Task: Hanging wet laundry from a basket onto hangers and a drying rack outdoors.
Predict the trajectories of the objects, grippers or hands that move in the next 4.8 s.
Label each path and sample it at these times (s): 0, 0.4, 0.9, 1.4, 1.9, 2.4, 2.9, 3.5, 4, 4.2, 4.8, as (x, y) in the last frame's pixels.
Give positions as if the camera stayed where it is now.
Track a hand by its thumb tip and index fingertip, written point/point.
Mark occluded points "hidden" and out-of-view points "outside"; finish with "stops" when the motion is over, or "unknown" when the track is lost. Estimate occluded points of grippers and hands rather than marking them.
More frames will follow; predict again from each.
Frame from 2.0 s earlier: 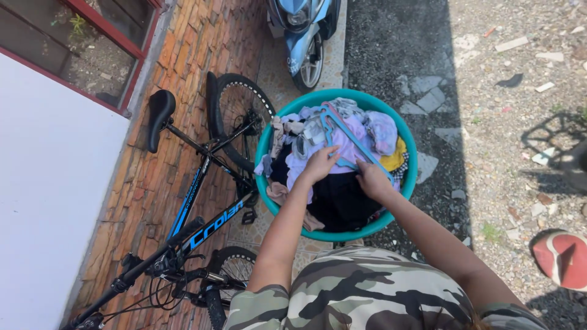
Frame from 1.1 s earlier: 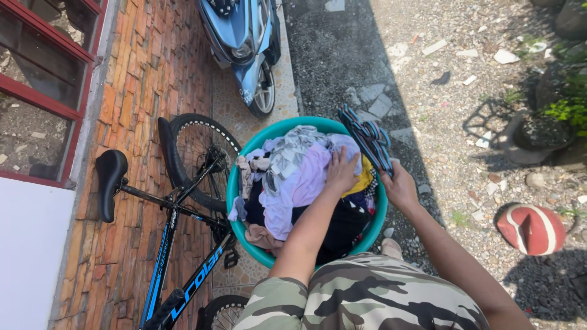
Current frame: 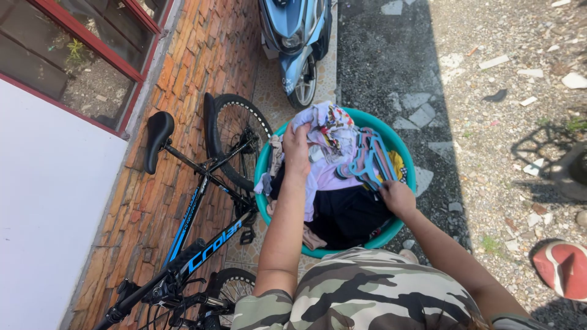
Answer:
white floral garment: (328, 128) (356, 140) (473, 171) (534, 255) outside outside outside outside outside outside outside
blue plastic hanger: (374, 159) (418, 118) outside outside outside outside outside outside outside outside outside
pink plastic hanger: (371, 165) (403, 176) stops
bunch of blue hangers: (367, 167) (395, 182) stops
left hand: (306, 125)/(309, 116) (333, 124)/(341, 118) (392, 125)/(387, 135) (483, 136)/(477, 156) outside outside outside outside (561, 300)/(578, 293) outside outside
right hand: (377, 190)/(380, 188) (402, 164)/(410, 158) outside outside outside outside outside outside outside outside outside

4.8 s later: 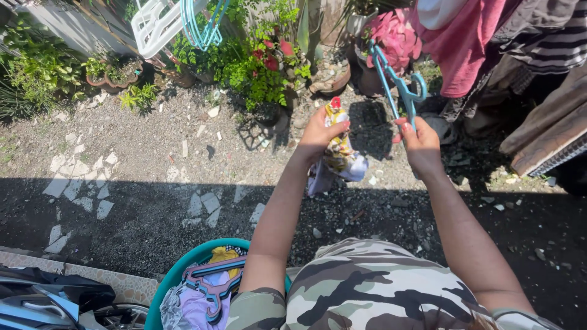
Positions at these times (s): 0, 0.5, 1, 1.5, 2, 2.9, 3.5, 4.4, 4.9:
white floral garment: (339, 151) (343, 177) (350, 141) (365, 172) (359, 163) (358, 169) (365, 144) (364, 137) (382, 105)
blue plastic hanger: (396, 84) (362, 116) (363, 111) (404, 85) (383, 107) (426, 75) (370, 127) (361, 100) (369, 23)
left hand: (343, 118)/(343, 110) (339, 121)/(335, 104) (288, 129)/(285, 120) (331, 150)/(329, 141) (320, 130)/(324, 128) (331, 128)/(337, 124) (287, 123)/(289, 122) (340, 113)/(342, 103) (354, 40)/(338, 10)
right hand: (404, 125)/(396, 123) (360, 143)/(345, 148) (391, 125)/(385, 126) (405, 123)/(391, 131) (393, 135)/(384, 145) (402, 127)/(390, 130) (414, 129)/(416, 126) (377, 148)/(380, 126) (429, 75)/(433, 68)

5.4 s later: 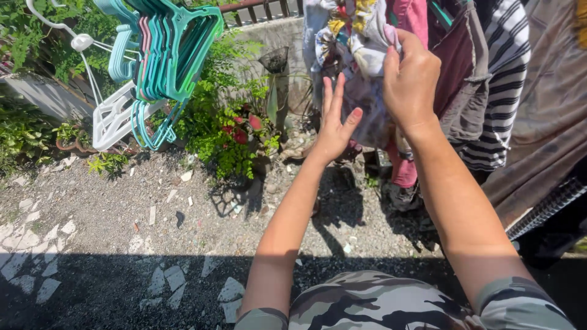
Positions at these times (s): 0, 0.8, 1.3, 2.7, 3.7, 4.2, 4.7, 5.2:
white floral garment: (356, 64) (364, 67) (402, 51) (448, 124) hidden hidden hidden hidden
blue plastic hanger: (316, 80) outside hidden hidden hidden hidden hidden hidden
left hand: (360, 112)/(338, 75) (375, 36)/outside (439, 30)/(436, 2) (353, 164)/(351, 150) outside outside outside outside
right hand: (391, 46)/(392, 30) (447, 38)/outside (447, 42)/(466, 5) (345, 151)/(338, 140) outside outside outside outside

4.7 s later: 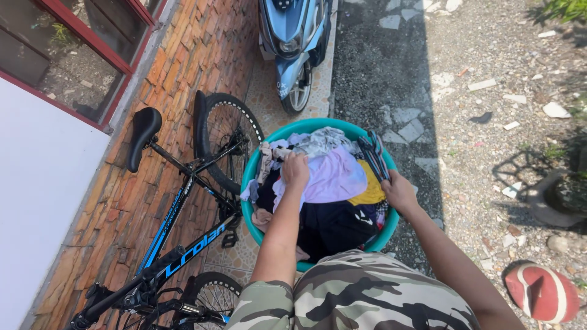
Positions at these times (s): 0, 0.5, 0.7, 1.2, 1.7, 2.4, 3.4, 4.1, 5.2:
gray checkered shirt: (321, 144) (313, 140) (303, 153) (316, 188) (318, 188) (314, 180) (286, 171) (319, 188) (339, 139)
pink plastic hanger: (374, 158) (361, 182) (360, 192) (379, 184) (382, 167) (350, 164) (300, 159) (339, 110) (466, 66)
bunch of blue hangers: (372, 160) (353, 191) (360, 205) (368, 282) stops
left hand: (308, 158)/(305, 157) (279, 119)/(290, 125) (235, 120)/(253, 120) (298, 193)/(289, 178) (297, 169)/(296, 170) (302, 139)/(305, 140) (235, 123)/(229, 118) (255, 156)/(254, 139) (256, 121)/(258, 102)
right hand: (385, 180)/(387, 176) (356, 203)/(363, 206) (360, 201)/(362, 199) (377, 191)/(378, 189) (382, 177)/(374, 168) (351, 176)/(351, 175) (297, 171)/(301, 161) (344, 135)/(343, 126) (420, 53)/(423, 64)

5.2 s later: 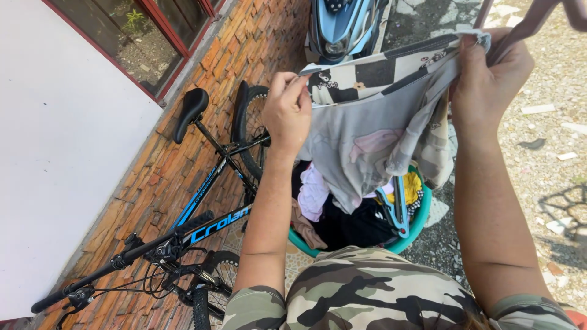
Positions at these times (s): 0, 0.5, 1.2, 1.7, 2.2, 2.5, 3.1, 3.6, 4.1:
gray checkered shirt: (376, 124) (356, 164) (356, 163) (353, 165) (344, 154) (341, 154) (337, 155) (349, 156) (368, 163)
pink plastic hanger: (514, 27) (389, 105) (406, 113) (373, 136) (384, 147) (367, 129) (355, 109) (362, 110) (385, 120)
left hand: (304, 90)/(309, 72) (324, 122)/(331, 105) (327, 122)/(335, 101) (352, 129)/(364, 113) (361, 112)/(358, 110) (335, 95)/(334, 93) (337, 102)/(332, 101) (333, 98)/(330, 97) (332, 96)/(334, 96)
right hand: (470, 34)/(472, 45) (408, 133)/(402, 129) (433, 130)/(428, 130) (378, 148)/(382, 154) (393, 134)/(370, 133) (371, 166)/(372, 159) (365, 139)/(376, 127) (396, 117)/(397, 106) (415, 133)/(421, 120)

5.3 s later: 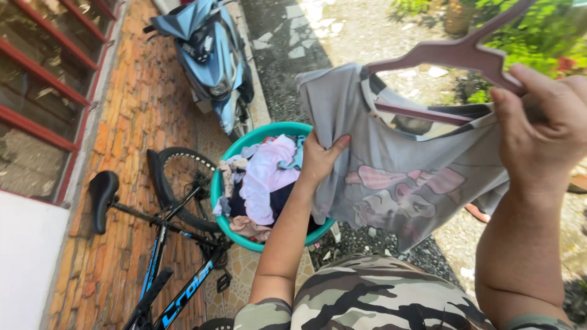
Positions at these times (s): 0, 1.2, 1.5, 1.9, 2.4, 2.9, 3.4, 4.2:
gray checkered shirt: (404, 165) outside outside outside outside hidden hidden hidden
bunch of blue hangers: (295, 156) (295, 156) (295, 156) (295, 156) (295, 156) (295, 156) (284, 126) (278, 118)
lavender garment: (268, 176) (268, 176) (268, 176) (268, 176) (268, 176) (268, 176) (268, 176) (264, 147)
left hand: (348, 138)/(333, 121) outside outside outside (574, 198)/outside (388, 169)/(396, 158) (293, 166)/(293, 161) (255, 155)/(254, 155)

